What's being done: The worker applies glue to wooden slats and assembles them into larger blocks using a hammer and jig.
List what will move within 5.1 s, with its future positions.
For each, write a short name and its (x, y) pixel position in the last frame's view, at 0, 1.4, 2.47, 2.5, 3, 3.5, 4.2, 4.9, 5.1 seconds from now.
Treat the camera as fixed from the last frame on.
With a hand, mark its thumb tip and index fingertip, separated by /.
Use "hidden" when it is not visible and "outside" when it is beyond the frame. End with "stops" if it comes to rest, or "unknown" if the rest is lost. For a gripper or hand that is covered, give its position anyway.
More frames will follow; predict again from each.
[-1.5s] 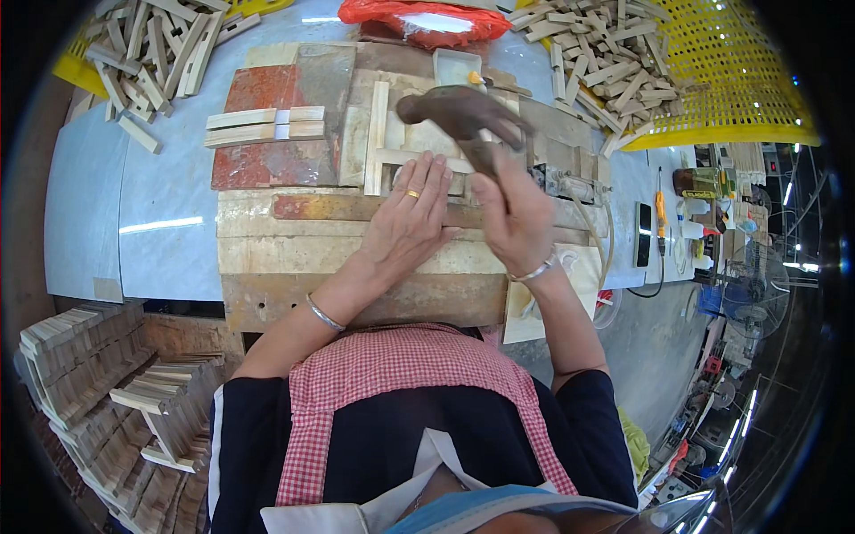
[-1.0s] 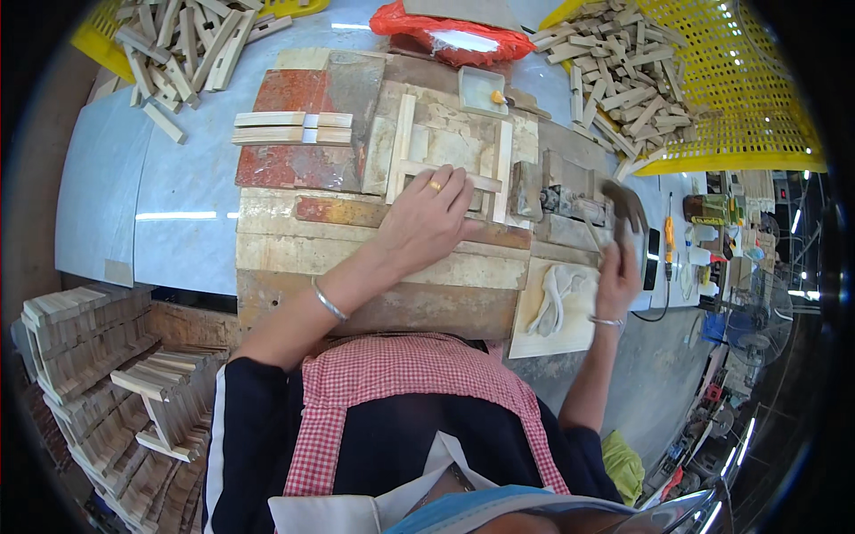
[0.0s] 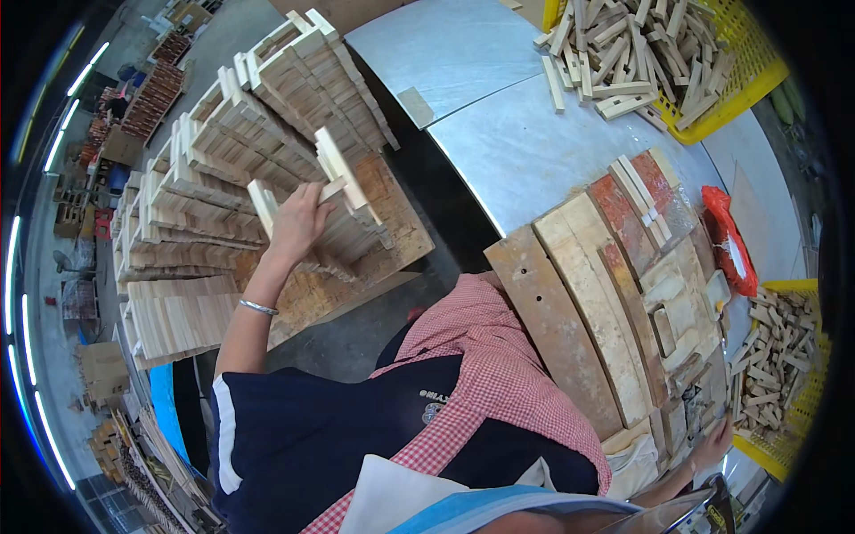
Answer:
H-shaped wooden frame: (321, 192) (350, 197) stops
notched wooden slat: (636, 206) (657, 277) (675, 275) (674, 276) (667, 280) stops
short wooden crossbar: hidden hidden (747, 343) (746, 339) (659, 316) (664, 321) stops
notched wooden slat: (647, 198) (647, 198) (647, 198) (647, 198) (647, 198) (647, 198) (647, 198) (726, 289) (693, 352)
left hand: (331, 203)/(323, 185) (619, 264)/(641, 256) (640, 291)/(660, 283) (641, 290)/(662, 283) (640, 284)/(667, 281) (644, 310)/(661, 292) (634, 375)/(667, 339) (635, 375)/(668, 343) (636, 377)/(674, 344)
right hand: (720, 422)/(727, 415) (674, 255)/(683, 251) (737, 361)/(738, 362) (738, 361)/(739, 358) (668, 343)/(672, 335) (671, 348)/(670, 339) (688, 300)/(688, 289) (725, 266)/(743, 253) (707, 327)/(722, 318)

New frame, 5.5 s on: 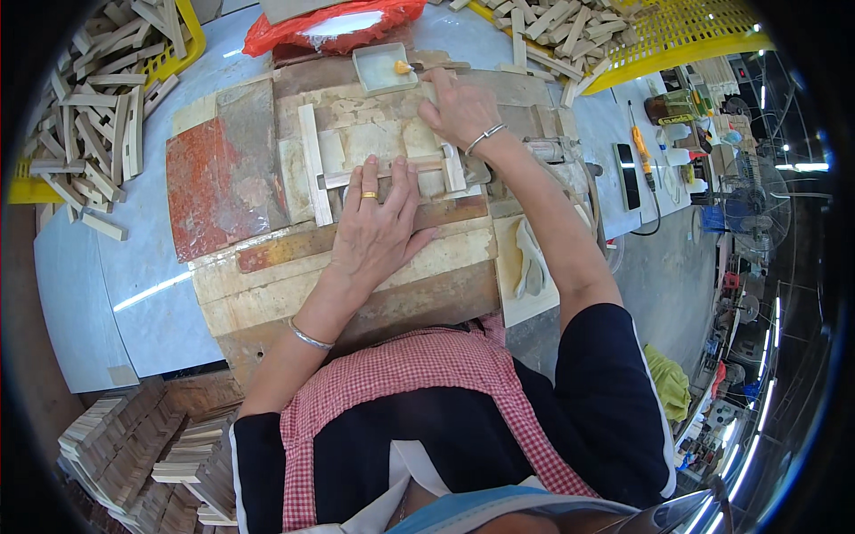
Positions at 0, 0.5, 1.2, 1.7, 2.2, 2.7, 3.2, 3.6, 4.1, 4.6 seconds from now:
notched wooden slat: (314, 164) (314, 164) (314, 164) (314, 164) (314, 164) (314, 164) (314, 164) (314, 164) (317, 143) (313, 164)
short wooden crossbar: (381, 171) (381, 172) (372, 172) (372, 168) (374, 173) (375, 171) (382, 112) (366, 157) (376, 155) (374, 169)
notched wooden slat: (445, 138) (449, 146) (426, 143) (426, 143) (431, 119) (437, 94) (443, 67) (429, 148) stops
white cloth rag: (529, 259) (529, 259) (529, 259) (529, 228) (386, 135) (367, 124) (539, 242) (540, 243) (536, 230) (421, 137)
left hand: (429, 228)/(410, 166) (428, 228)/(411, 167) (429, 235)/(436, 180) (416, 229)/(398, 168) (416, 233)/(396, 182) (413, 219)/(400, 182) (396, 121)/(392, 113) (375, 188)/(386, 190) (393, 164)/(387, 149) (420, 229)/(387, 166)
right hand: (421, 97)/(426, 76) (421, 106)/(428, 84) (489, 133)/(489, 115) (522, 229)/(526, 201) (400, 155)/(369, 141) (379, 132)/(367, 113) (541, 227)/(539, 217) (534, 245)/(542, 215) (533, 230)/(540, 207) (420, 147)/(416, 121)

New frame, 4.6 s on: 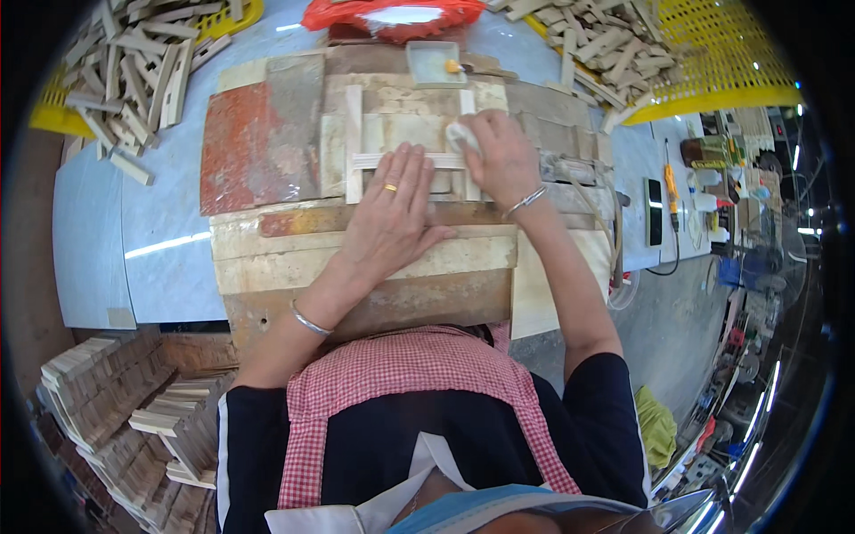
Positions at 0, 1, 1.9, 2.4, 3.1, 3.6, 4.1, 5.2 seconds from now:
claw hammer: (623, 229) (623, 229) (506, 176) (484, 151) (624, 179) hidden hidden hidden
notched wooden slat: (354, 144) (354, 144) (354, 144) (354, 144) (354, 144) (317, 151) (178, 488) (185, 481)
short wooden crossbar: (412, 160) (412, 160) (412, 160) (412, 160) (412, 160) (434, 139) (165, 449) hidden
notched wooden slat: (470, 143) (470, 143) (470, 143) (470, 143) (470, 143) (473, 114) (143, 426) (154, 430)
white cloth rag: (462, 138) (548, 260) (548, 260) (548, 260) (548, 260) (548, 260) (548, 260) hidden
left hand: (446, 226)/(426, 159) (440, 224)/(428, 163) (440, 226)/(430, 163) (443, 225)/(430, 164) (440, 215)/(431, 160) (434, 176)/(411, 151) (167, 431)/(159, 437) (90, 160)/(97, 160)
right hand: (460, 147)/(460, 121) (621, 232)/(629, 224) (525, 216)/(535, 183) (495, 201)/(498, 159) (611, 214)/(623, 189) (622, 223)/(629, 210) (627, 186)/(631, 170) (218, 34)/(234, 28)

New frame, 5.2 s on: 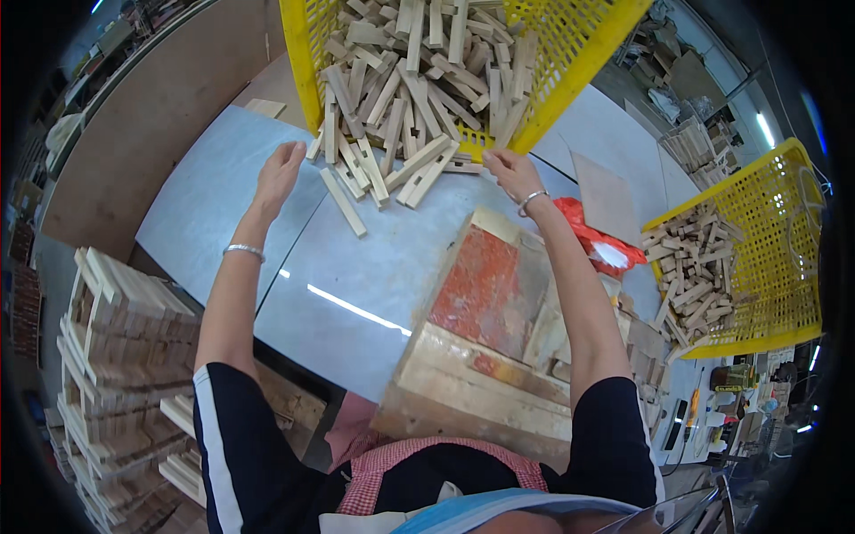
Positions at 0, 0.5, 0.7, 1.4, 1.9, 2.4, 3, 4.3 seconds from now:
notched wooden slat: (343, 202) (308, 273) (296, 300) (295, 302) (446, 310) (484, 302) (492, 297) (492, 297)
notched wooden slat: (417, 162) (396, 221) (388, 243) (415, 222) (495, 261) (491, 279) (497, 287) (497, 287)
notched wooden slat: (419, 176) (399, 238) (401, 248) (401, 248) (401, 248) (401, 248) (404, 235) (493, 337)
notched wooden slat: hidden hidden hidden (437, 189) (437, 189) (437, 189) (437, 189) (511, 263)
notched wooden slat: (433, 175) (406, 254) (411, 259) stops
left hand: (302, 146)/(297, 149) (347, 194)/(334, 185) (315, 215)/(302, 204) (297, 309)/(287, 300) (441, 315)/(435, 300) (484, 306)/(482, 323) (420, 273)/(415, 258) (476, 348)/(479, 321)
right hand: (481, 160)/(484, 159) (398, 202)/(413, 177) (421, 209)/(424, 191) (417, 253)/(429, 248) (516, 279)/(516, 270) (510, 289)/(507, 283) (481, 200)/(462, 186) (522, 275)/(520, 259)

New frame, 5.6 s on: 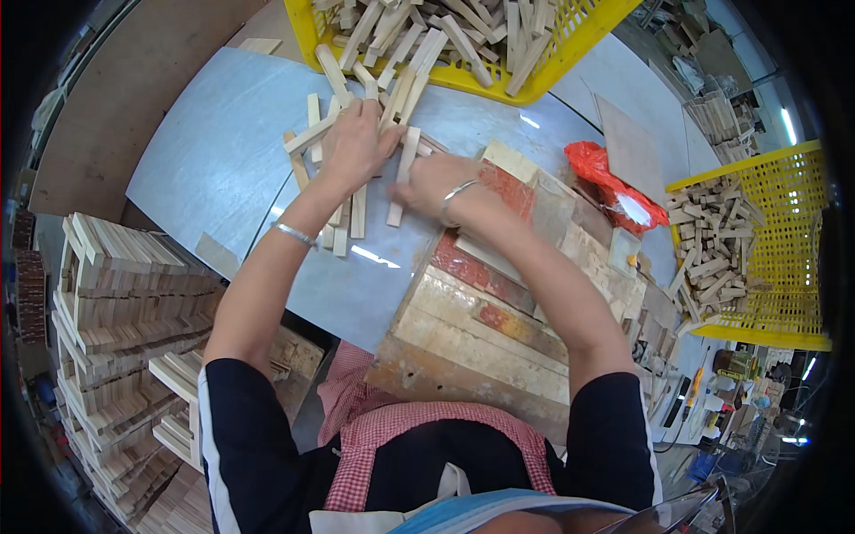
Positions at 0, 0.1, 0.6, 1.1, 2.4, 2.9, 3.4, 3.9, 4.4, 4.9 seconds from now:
notched wooden slat: (403, 175) (405, 174) (397, 152) (462, 162) hidden hidden (527, 207) stops
notched wooden slat: (394, 104) (401, 100) (351, 99) (398, 252) (496, 264) stops
notched wooden slat: (315, 133) (315, 133) (315, 133) (315, 133) (327, 129) (299, 114) (319, 156) (489, 288) (491, 273) (491, 273)
notched wooden slat: hidden hidden hidden hidden (413, 102) (421, 78) (479, 101) (526, 193) (532, 193) hidden
left hand: (402, 131)/(382, 116) (405, 129)/(382, 114) (361, 137)/(373, 129) (419, 285)/(419, 276) (340, 141)/(334, 131) (295, 131)/(288, 121) (302, 162)/(337, 151) (468, 297)/(486, 284) (451, 253)/(454, 242) (337, 178)/(334, 180)
right hand: (400, 188)/(429, 189) (385, 198)/(413, 194) (378, 168)/(398, 166) (499, 183)/(508, 171) (431, 147)/(430, 140) (387, 126)/(410, 124) (496, 129)/(484, 117) (558, 209)/(553, 198) (548, 183)/(541, 175) (441, 167)/(453, 159)

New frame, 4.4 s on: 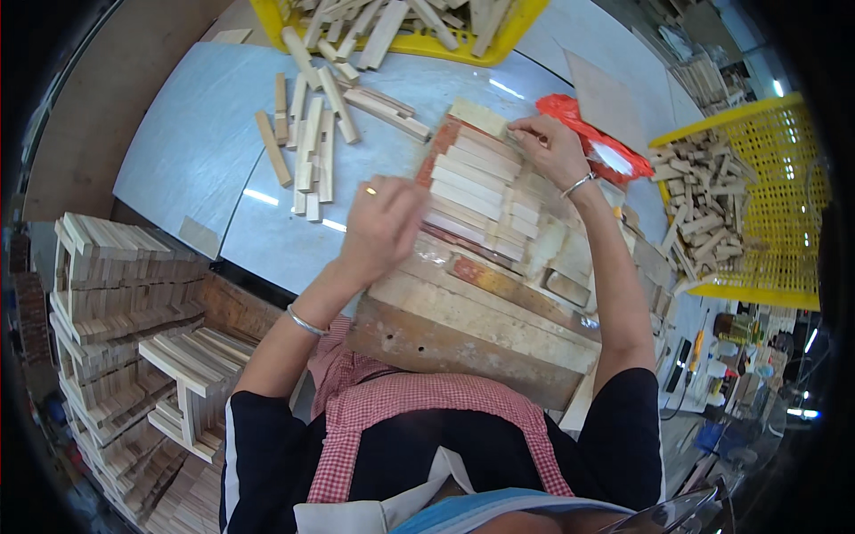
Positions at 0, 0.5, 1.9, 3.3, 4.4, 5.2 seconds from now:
notched wooden slat: (501, 148) hidden (490, 145) (490, 145) (485, 140) (495, 139)
notched wooden slat: (310, 144) (303, 136) (451, 240) stops
notched wooden slat: (387, 115) (384, 110) (512, 141) (501, 132) stops
left hand: (417, 210)/(418, 198) (304, 151)/(302, 155) (458, 250)/(461, 256) (413, 116)/(420, 109) (439, 108)/(445, 99) (422, 257)/(398, 157)
right hand: (515, 135)/(508, 129) (408, 132)/(420, 123) (541, 161)/(534, 146) (559, 137)/(544, 128) (556, 142)/(546, 117) (500, 273)/(552, 213)

